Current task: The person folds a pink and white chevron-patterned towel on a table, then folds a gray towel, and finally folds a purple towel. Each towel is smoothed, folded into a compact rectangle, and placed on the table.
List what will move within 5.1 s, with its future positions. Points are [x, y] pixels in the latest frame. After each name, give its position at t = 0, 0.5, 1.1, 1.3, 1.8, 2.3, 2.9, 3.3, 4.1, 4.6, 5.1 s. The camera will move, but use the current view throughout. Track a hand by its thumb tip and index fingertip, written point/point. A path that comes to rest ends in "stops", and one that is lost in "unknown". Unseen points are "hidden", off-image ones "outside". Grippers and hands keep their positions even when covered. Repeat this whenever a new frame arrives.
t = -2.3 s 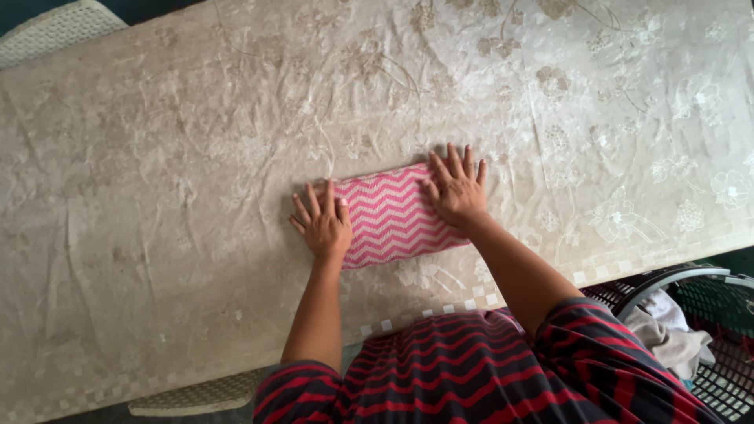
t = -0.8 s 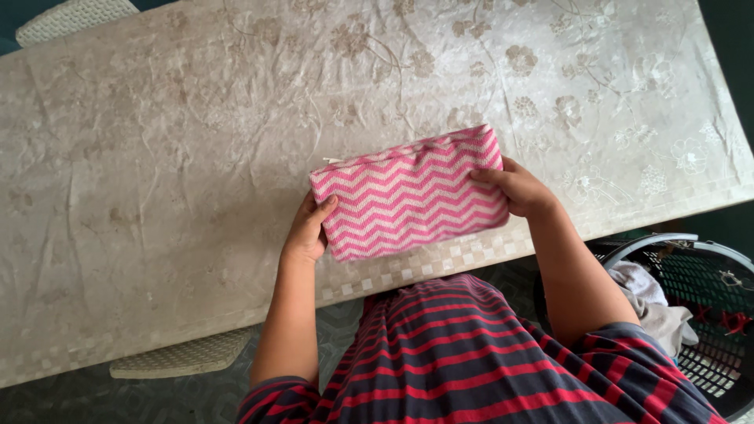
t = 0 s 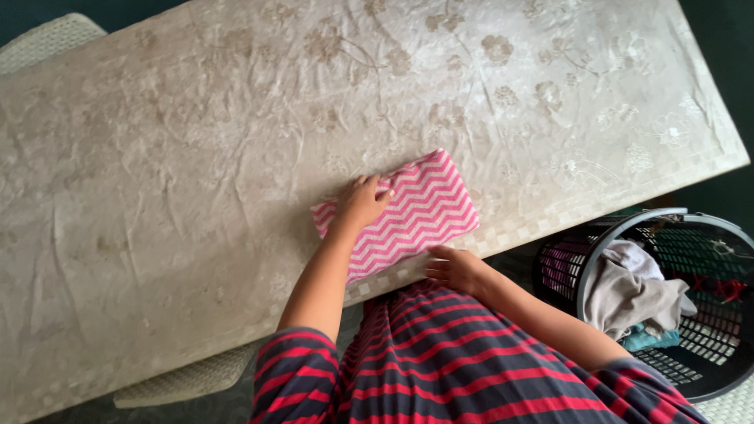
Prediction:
pink and white chevron towel: [398, 217] [403, 229] [403, 159] [395, 194] [394, 223] [398, 231] [384, 205] [398, 229] [401, 243] [392, 138] [388, 204]
left hand: [391, 190]/[376, 172] [385, 206]/[381, 218] [369, 188]/[359, 151] [357, 195]/[357, 173] [353, 267]/[365, 247] [393, 224]/[407, 209] [338, 194]/[360, 187] [380, 265]/[381, 236] [390, 272]/[377, 260] [348, 230]/[352, 208] [327, 219]/[304, 210]
right hand: [439, 248]/[428, 251] [439, 226]/[422, 221] [439, 169]/[434, 151] [436, 218]/[432, 173] [439, 257]/[423, 244] [435, 263]/[416, 255] [415, 206]/[411, 185] [431, 263]/[422, 228] [417, 237]/[419, 224] [405, 201]/[394, 171] [411, 226]/[408, 195]

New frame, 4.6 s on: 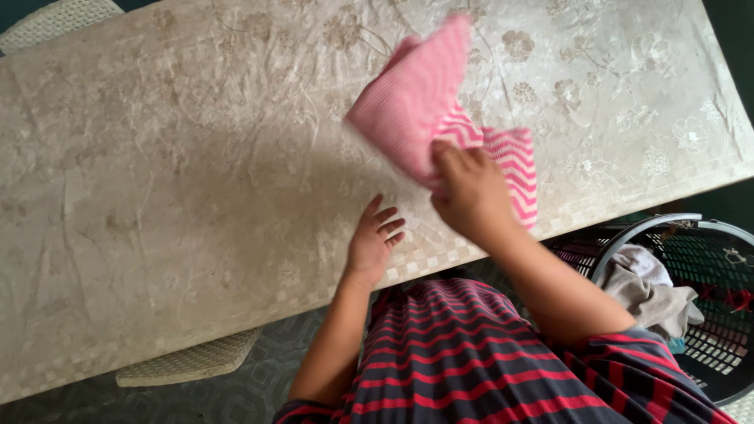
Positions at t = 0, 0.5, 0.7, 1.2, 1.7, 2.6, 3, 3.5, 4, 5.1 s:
pink and white chevron towel: [439, 127] [417, 198] [424, 200] [421, 210] [422, 221] [589, 183] [683, 97] [661, 92] [667, 78] [667, 78]
left hand: [377, 219]/[380, 198] [355, 206]/[331, 196] [367, 201]/[349, 192] [354, 183]/[351, 187] [370, 177]/[358, 183] [512, 134]/[539, 137] [622, 24]/[646, 32] [644, 60]/[620, 51] [608, 176]/[584, 158] [631, 351]/[630, 343]
right hand: [444, 192]/[438, 160] [439, 221]/[439, 190] [456, 195]/[473, 167] [482, 177]/[486, 184] [484, 204]/[500, 211] [688, 202]/[659, 192] outside/[738, 136] [735, 131]/[716, 127] [699, 171]/[703, 181] [678, 383]/[685, 384]

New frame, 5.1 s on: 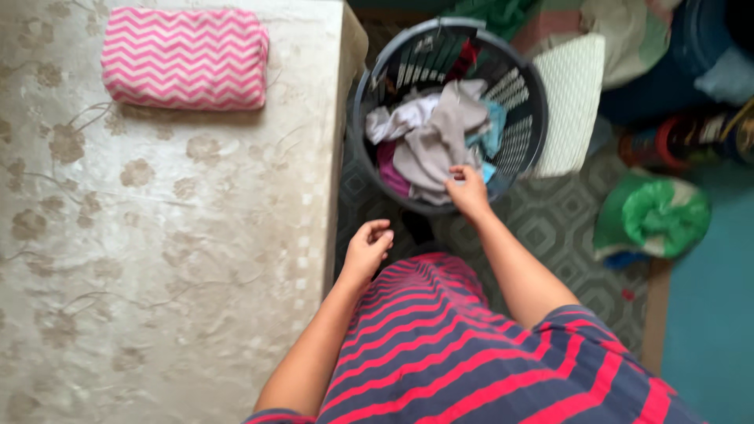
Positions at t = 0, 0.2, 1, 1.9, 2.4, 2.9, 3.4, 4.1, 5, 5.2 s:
gray towel: [439, 144] [432, 148] [411, 180] [203, 423] outside [174, 319] [152, 350] outside [184, 339] [185, 340]
left hand: [391, 235]/[390, 225] [405, 229]/[403, 220] [391, 182]/[403, 170] outside outside [215, 362]/[242, 345] outside outside outside outside
right hand: [447, 181]/[454, 170] [441, 171]/[458, 153] [457, 229]/[458, 216] [180, 422]/[177, 419] outside/[53, 416] [212, 319]/[216, 320] [167, 262]/[174, 266] outside [218, 201]/[220, 190] [219, 198]/[222, 186]

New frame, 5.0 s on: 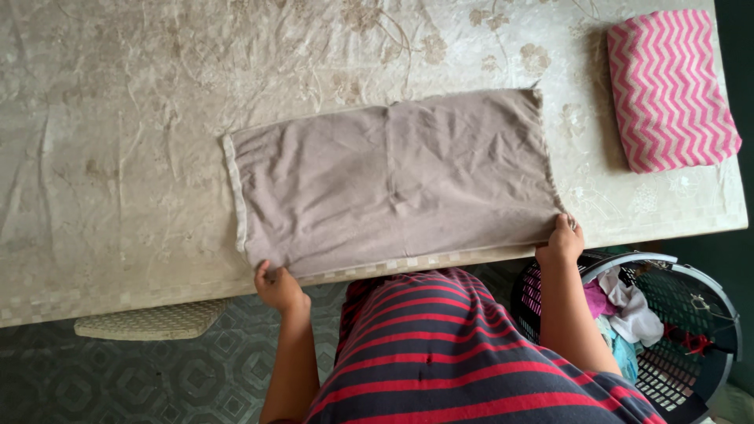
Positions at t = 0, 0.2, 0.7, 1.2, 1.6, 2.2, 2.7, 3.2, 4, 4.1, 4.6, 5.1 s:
gray towel: [395, 183] [396, 184] [400, 188] [395, 180] [395, 177] [397, 184] [396, 177] [396, 177] [410, 185] [408, 184] [442, 178] [390, 180]
left hand: [281, 269]/[267, 260] [273, 271]/[259, 264] [269, 272]/[261, 271] [228, 258]/[215, 252] [246, 189]/[240, 188] [239, 166]/[232, 175] [371, 180]/[365, 160] [333, 155]/[313, 134] [423, 213]/[399, 191] [422, 212]/[396, 191] [421, 208]/[405, 189] [331, 174]/[339, 190]
right hand: [563, 213]/[566, 210] [567, 214]/[572, 212] [566, 216]/[574, 217] [593, 207]/[597, 197] [556, 128]/[557, 130] [551, 116]/[558, 123] [413, 169]/[410, 149] [515, 128]/[530, 103] [547, 172]/[583, 161] [550, 170]/[578, 166] [582, 140]/[581, 130] [326, 218]/[330, 190]

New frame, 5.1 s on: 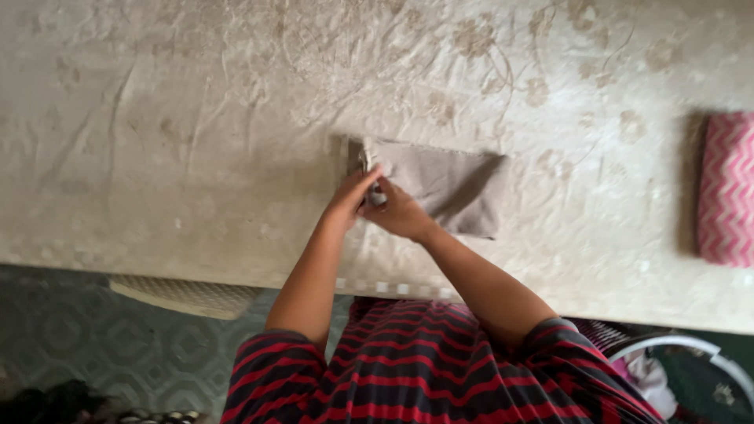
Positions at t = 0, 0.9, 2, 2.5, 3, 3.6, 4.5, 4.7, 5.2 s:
gray towel: [430, 188] [424, 177] [442, 165] [442, 166] [447, 168] [437, 166] [569, 177] [602, 178] [691, 9]
left hand: [378, 168]/[379, 185] [352, 164]/[339, 154] [463, 187]/[464, 160] [447, 215]/[461, 178] [450, 224]/[457, 187] [428, 214]/[430, 182] [510, 182]/[531, 189] [560, 180]/[556, 168] [682, 9]/outside
right hand: [366, 209]/[375, 183] [438, 209]/[443, 189] [475, 168]/[474, 166] [475, 173]/[479, 172] [463, 175]/[475, 148] [461, 185]/[490, 169] [618, 181]/[610, 160] [650, 179]/[649, 157] [749, 23]/outside

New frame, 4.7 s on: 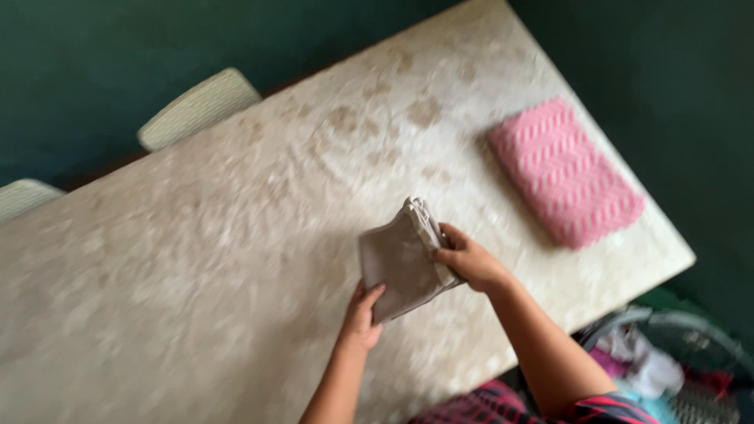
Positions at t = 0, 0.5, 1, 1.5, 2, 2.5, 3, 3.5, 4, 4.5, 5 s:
pink and white chevron towel: [565, 173] [565, 173] [565, 173] [565, 173] [527, 154] [434, 58] [413, 64] [470, 88] stops
gray towel: [408, 261] [387, 111] [381, 107] [400, 111] stops
purple towel: [606, 359] [606, 359] [606, 359] [606, 359] [606, 359] [606, 359] [606, 359] [606, 359] [606, 359] [606, 359] [570, 360]
left hand: [379, 283]/[379, 267] [373, 114]/[365, 107] [384, 121]/[355, 115] [488, 133]/[469, 114] [498, 100]/[483, 101] [395, 31]/[392, 33] [401, 63]/[385, 64] [421, 166]/[417, 167] [473, 268]/[478, 265] [595, 389]/[596, 384] [646, 422]/[645, 413]
right hand: [429, 252]/[426, 226] [425, 92]/[423, 72] [422, 89]/[428, 71] [522, 175]/[522, 175] [548, 164]/[556, 161] [455, 76]/[459, 69] [411, 77]/[418, 81] [421, 174]/[418, 169] [503, 267]/[497, 266] [661, 406]/[653, 406] [627, 415]/outside

